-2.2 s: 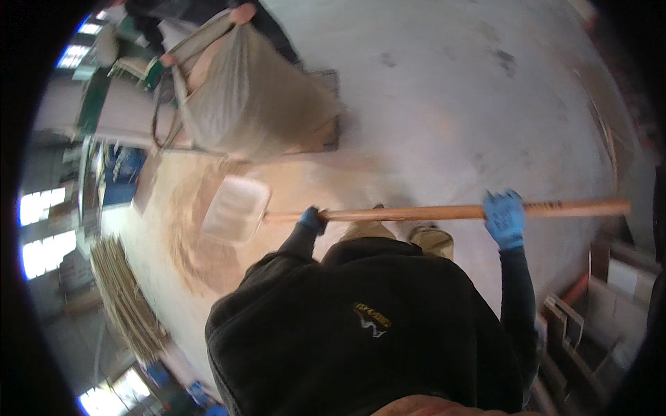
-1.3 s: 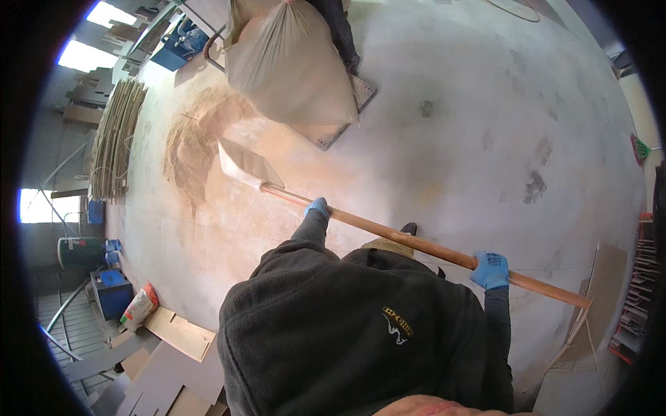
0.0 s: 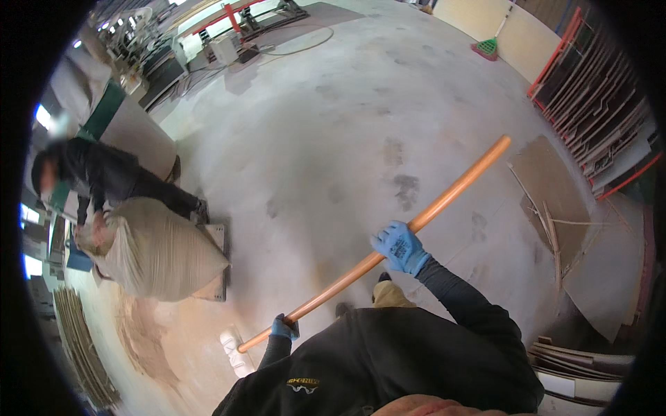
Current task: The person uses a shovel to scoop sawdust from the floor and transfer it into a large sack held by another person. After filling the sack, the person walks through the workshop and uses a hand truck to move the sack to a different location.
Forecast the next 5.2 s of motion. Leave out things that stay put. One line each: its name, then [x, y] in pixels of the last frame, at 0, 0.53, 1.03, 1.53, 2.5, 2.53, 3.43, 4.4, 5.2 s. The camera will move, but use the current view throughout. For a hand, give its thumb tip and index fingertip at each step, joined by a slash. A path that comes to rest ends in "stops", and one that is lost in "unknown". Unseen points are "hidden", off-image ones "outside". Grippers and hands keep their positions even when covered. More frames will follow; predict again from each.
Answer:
white shovel with wooden handle: [317, 302] [415, 179] [429, 118] [475, 47] [475, 12] [474, 10] outside outside outside
left hand: [281, 312]/[283, 317] [355, 197]/[358, 202] [398, 109]/[400, 111] [437, 62]/[438, 64] [453, 22]/[455, 24] [452, 21]/[454, 23] [447, 3]/[447, 4] outside outside
right hand: [385, 248]/[382, 247] [489, 147]/[486, 137] [519, 79]/[528, 74] [524, 38]/[527, 38] [504, 5]/[505, 4] [503, 3]/[504, 3] outside outside [514, 18]/[517, 22]

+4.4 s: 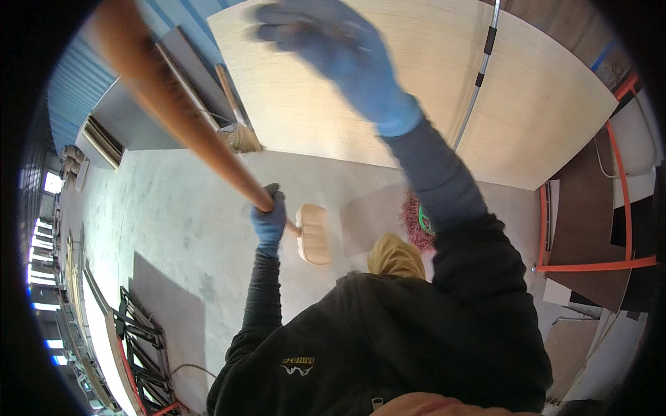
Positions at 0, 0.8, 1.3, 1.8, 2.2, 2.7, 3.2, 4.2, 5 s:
white shovel with wooden handle: [250, 189] [207, 147] [188, 203] [162, 239] [139, 267] [121, 262] [98, 245] [75, 230] [70, 220]
green broom with red bristles: [468, 114] [466, 108] [420, 97] [339, 61] [228, 73] [164, 110] [134, 120] [99, 143] [84, 153]
left hand: [279, 198]/[277, 190] [216, 134]/[211, 136] [193, 187]/[190, 190] [162, 225]/[161, 228] [138, 256]/[137, 259] [120, 256]/[120, 258] [100, 239]/[99, 241] [77, 225]/[76, 227] [72, 216]/[71, 217]
right hand: [310, 42]/[283, 21] [476, 54]/[484, 61] [406, 52]/[410, 55] [315, 13]/[320, 15] [200, 36]/[205, 38] [143, 78]/[146, 78] [115, 100]/[117, 99] [85, 133]/[86, 132] [74, 145]/[74, 144]

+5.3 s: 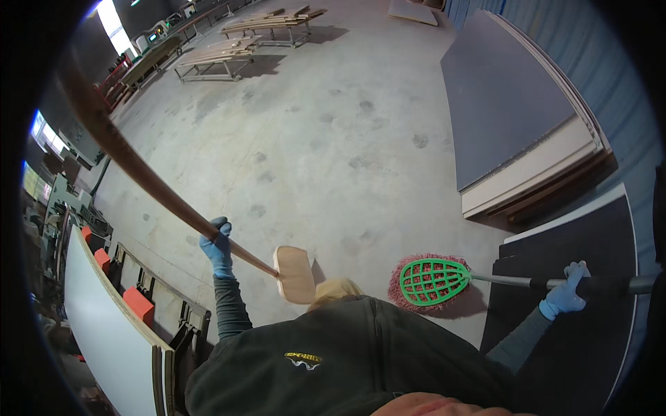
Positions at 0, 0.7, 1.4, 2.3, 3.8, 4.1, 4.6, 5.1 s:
white shovel with wooden handle: [208, 231] [295, 77] [331, 40] [348, 16] outside outside [446, 2] [456, 9]
green broom with red bristles: [515, 281] [476, 95] [445, 35] [430, 13] outside [442, 1] [450, 10] [458, 16]
left hand: [224, 228]/[222, 221] [313, 71]/[311, 68] [345, 35]/[344, 33] [359, 12]/[358, 11] outside outside [447, 9]/[448, 9] [457, 15]/[458, 15]
right hand: [583, 263]/[583, 263] [518, 84]/[521, 85] [467, 25]/[469, 27] [445, 5]/[447, 6] outside outside [456, 6]/[458, 8] [465, 12]/[467, 14]

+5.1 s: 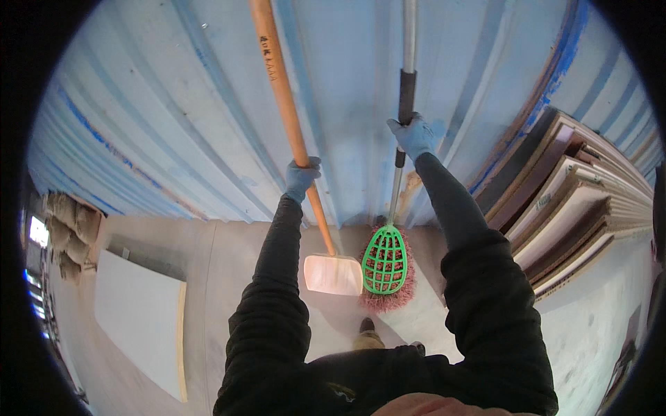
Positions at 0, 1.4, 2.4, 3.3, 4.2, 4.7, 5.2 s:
white shovel with wooden handle: [300, 154] [415, 223] hidden hidden hidden hidden hidden
green broom with red bristles: [398, 182] [463, 214] hidden hidden hidden hidden hidden
left hand: [317, 173]/[317, 162] [468, 319]/[461, 317] [599, 326]/[597, 325] [629, 301]/[628, 301] [637, 282]/[637, 282] [641, 277]/[640, 277] [644, 272]/[644, 272]
right hand: [392, 121]/[407, 121] outside [556, 402]/[551, 405] [608, 361]/[606, 363] [630, 330]/[629, 332] [637, 319]/[636, 321] [642, 311]/[642, 312]

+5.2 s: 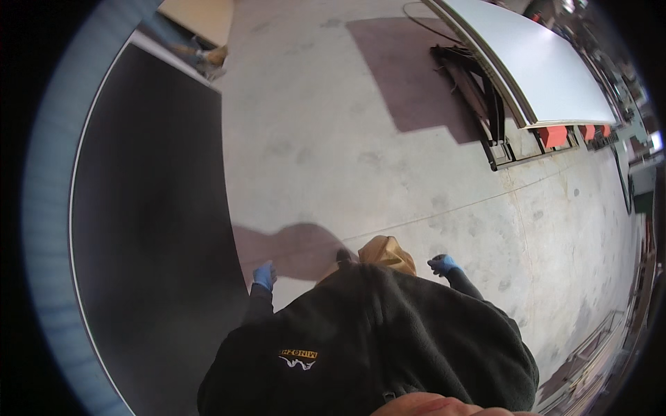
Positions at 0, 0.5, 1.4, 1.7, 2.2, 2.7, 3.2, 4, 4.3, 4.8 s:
left hand: [270, 261]/[273, 264] [291, 126]/[291, 131] [328, 1]/[327, 4] outside/[324, 2] outside outside outside outside outside outside
right hand: [429, 260]/[433, 268] [427, 144]/[431, 154] [394, 15]/[397, 21] outside outside outside outside outside outside outside

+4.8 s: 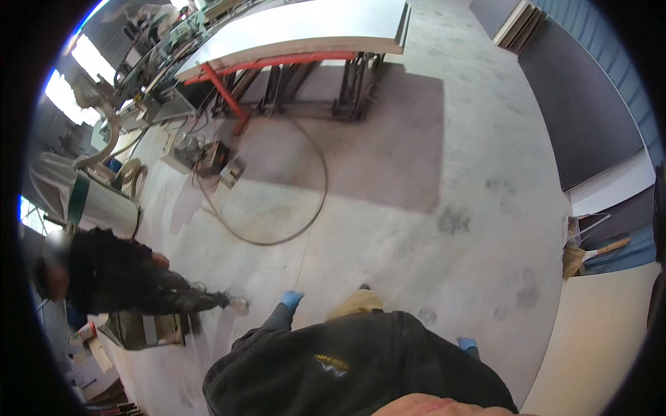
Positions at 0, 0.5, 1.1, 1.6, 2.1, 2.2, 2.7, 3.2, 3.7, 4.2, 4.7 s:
left hand: [302, 293]/[300, 297] [411, 158]/[408, 161] [427, 106]/[428, 111] [437, 52]/[437, 54] [425, 36]/[426, 35] [422, 32]/[422, 32] [421, 22]/[419, 24] [412, 8]/[412, 10] outside outside outside
right hand: [456, 335]/[455, 337] [501, 257]/[501, 261] [523, 148]/[524, 151] [505, 88]/[506, 90] [486, 52]/[487, 54] [478, 37]/[479, 39] [467, 27]/[470, 28] [445, 4]/[446, 5] outside/[432, 1] outside outside

